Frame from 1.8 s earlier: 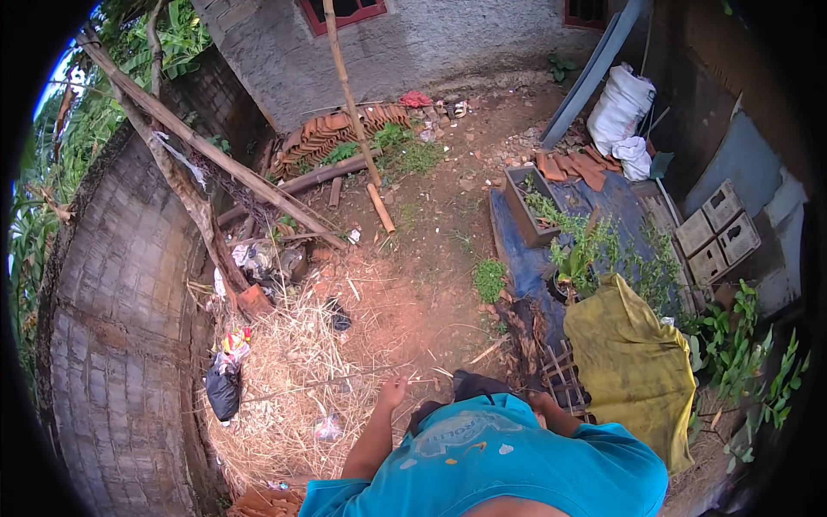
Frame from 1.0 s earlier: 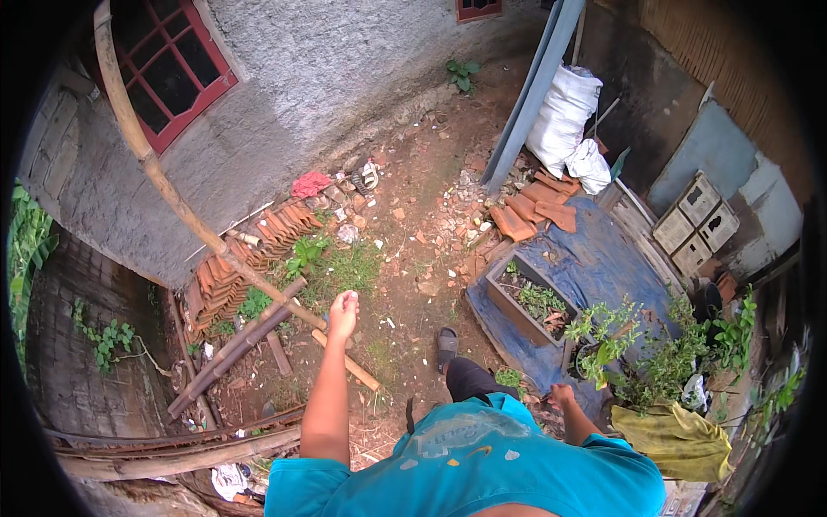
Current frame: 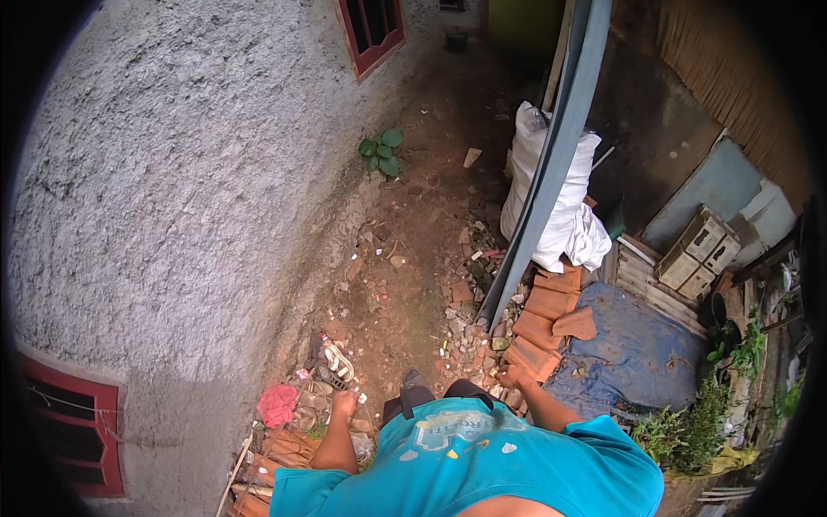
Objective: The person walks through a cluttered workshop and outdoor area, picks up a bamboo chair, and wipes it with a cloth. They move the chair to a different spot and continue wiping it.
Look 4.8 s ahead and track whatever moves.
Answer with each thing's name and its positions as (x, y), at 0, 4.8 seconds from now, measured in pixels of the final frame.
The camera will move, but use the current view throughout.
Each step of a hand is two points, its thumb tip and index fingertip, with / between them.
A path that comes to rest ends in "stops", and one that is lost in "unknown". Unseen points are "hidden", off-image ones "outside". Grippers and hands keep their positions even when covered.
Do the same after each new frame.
left hand: (355, 391)/(359, 399) outside
right hand: (497, 375)/(498, 374) (360, 22)/(361, 24)

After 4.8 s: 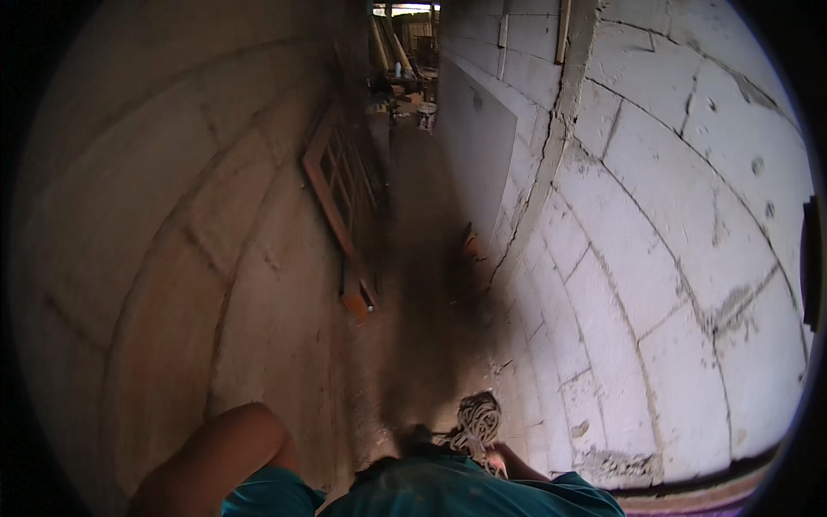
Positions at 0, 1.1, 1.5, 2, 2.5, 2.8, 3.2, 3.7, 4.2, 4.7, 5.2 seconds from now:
right hand: (480, 447)/(483, 446) (462, 268)/(463, 272) (462, 162)/(462, 167) (454, 176)/(454, 177) (447, 133)/(447, 135) (443, 122)/(444, 123) (434, 118)/(434, 120) (436, 110)/(438, 111) (440, 90)/(441, 95) stops

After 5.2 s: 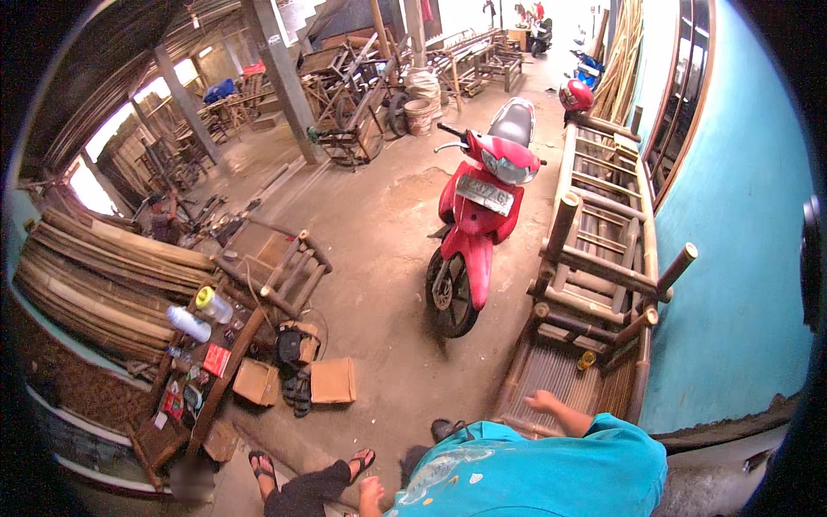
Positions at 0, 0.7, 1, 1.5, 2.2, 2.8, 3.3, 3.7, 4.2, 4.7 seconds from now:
left hand: (376, 477)/(377, 476) (311, 339)/(313, 342) (308, 271)/(311, 273) (326, 274)/(329, 275) (288, 187)/(290, 189) (283, 192)/(285, 191) (251, 166)/(252, 166) (236, 163)/(237, 162) (236, 167)/(237, 168) (209, 166)/(210, 166)
right hand: (524, 401)/(534, 404) (448, 314)/(454, 321) (438, 283)/(443, 290) (394, 173)/(397, 177) (356, 165)/(359, 168) (309, 139)/(311, 141) (296, 144)/(299, 145) (288, 143)/(290, 144) (251, 139)/(253, 140) (243, 145)/(246, 146)

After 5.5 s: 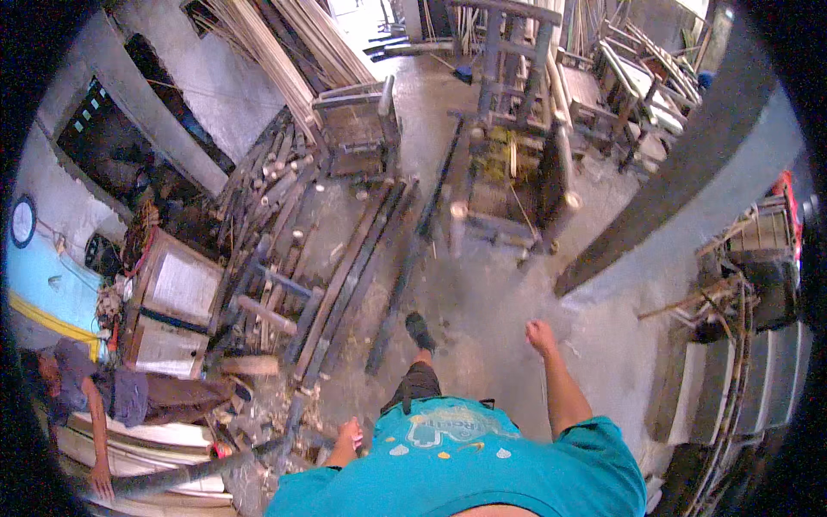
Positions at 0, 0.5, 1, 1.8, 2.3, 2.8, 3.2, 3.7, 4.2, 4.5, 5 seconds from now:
left hand: (355, 418)/(360, 426) (355, 223)/(354, 225) (344, 193)/(347, 195) (400, 53)/(399, 58) (374, 67)/(375, 72) (387, 57)/(388, 59) (375, 36)/(376, 37) (369, 36)/(371, 37) (356, 30)/(358, 31) (347, 23)/(348, 25) (346, 16)/(347, 17)
right hand: (527, 325)/(528, 330) (500, 295)/(500, 301) (469, 151)/(467, 156) (466, 87)/(466, 90) (456, 76)/(459, 78) (448, 42)/(449, 45) (439, 50)/(442, 53) (418, 27)/(421, 30) (403, 25)/(406, 27) (394, 20)/(396, 22) (381, 17)/(382, 19)

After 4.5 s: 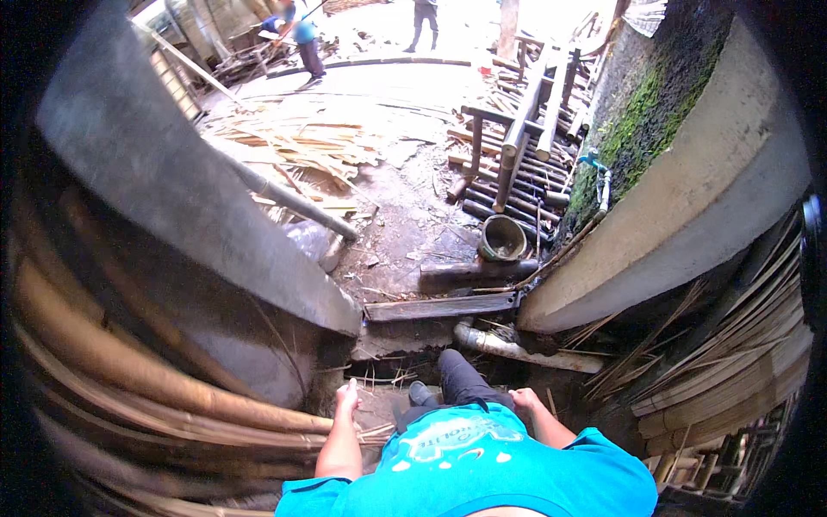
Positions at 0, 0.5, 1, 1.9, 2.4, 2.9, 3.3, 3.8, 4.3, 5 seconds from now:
long bamboo chair: (525, 125) (525, 125) (525, 125) (525, 125) (525, 125) (525, 125) (525, 125) (525, 125) (525, 125) (530, 96)
left hand: (353, 379)/(357, 390) (353, 268)/(355, 275) (344, 225)/(345, 232) (350, 117)/(350, 120) (382, 89)/(380, 96) (418, 72)/(414, 79) (444, 53)/(440, 58) (471, 54)/(467, 58) (502, 45)/(499, 48) (504, 54)/(500, 58)
right hand: (509, 392)/(512, 401) (472, 296)/(473, 307) (466, 206)/(466, 215) (452, 136)/(450, 141) (462, 133)/(459, 137) (474, 105)/(470, 107) (478, 85)/(476, 93) (552, 84)/(553, 89) (563, 94)/(559, 109) (547, 83)/(544, 97)

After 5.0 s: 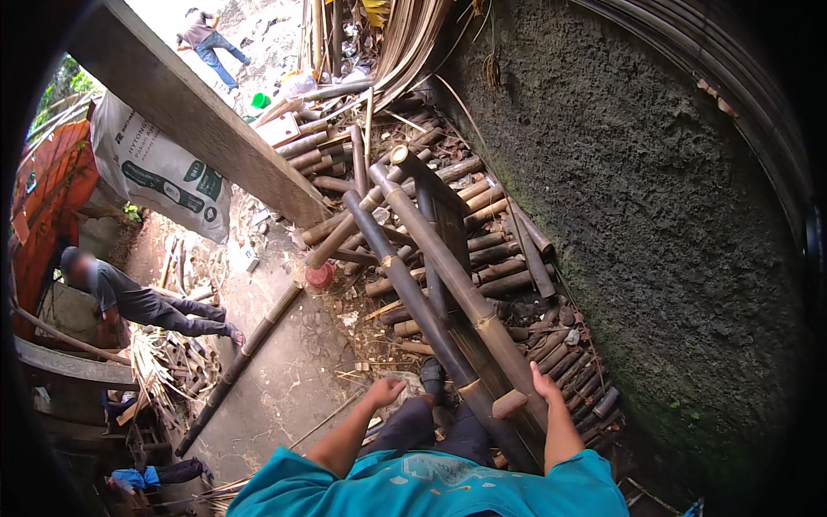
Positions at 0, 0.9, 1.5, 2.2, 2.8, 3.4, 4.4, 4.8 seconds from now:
long bamboo chair: (463, 317) (450, 356) (490, 360) (484, 358) (484, 325) (473, 327) (452, 343) (408, 351)
left hand: (406, 384)/(401, 385) (458, 332)/(455, 327) (451, 331)/(435, 324) (437, 329)/(430, 330) (425, 322)/(429, 316) (400, 336)/(415, 315) (382, 348)/(377, 348) (318, 357)/(320, 357)
right hand: (534, 362)/(543, 378) (511, 381)/(514, 398) (510, 405)/(526, 404) (513, 406)/(518, 422) (521, 399)/(535, 411) (513, 408)/(526, 417) (489, 412)/(504, 418) (403, 419)/(425, 426)

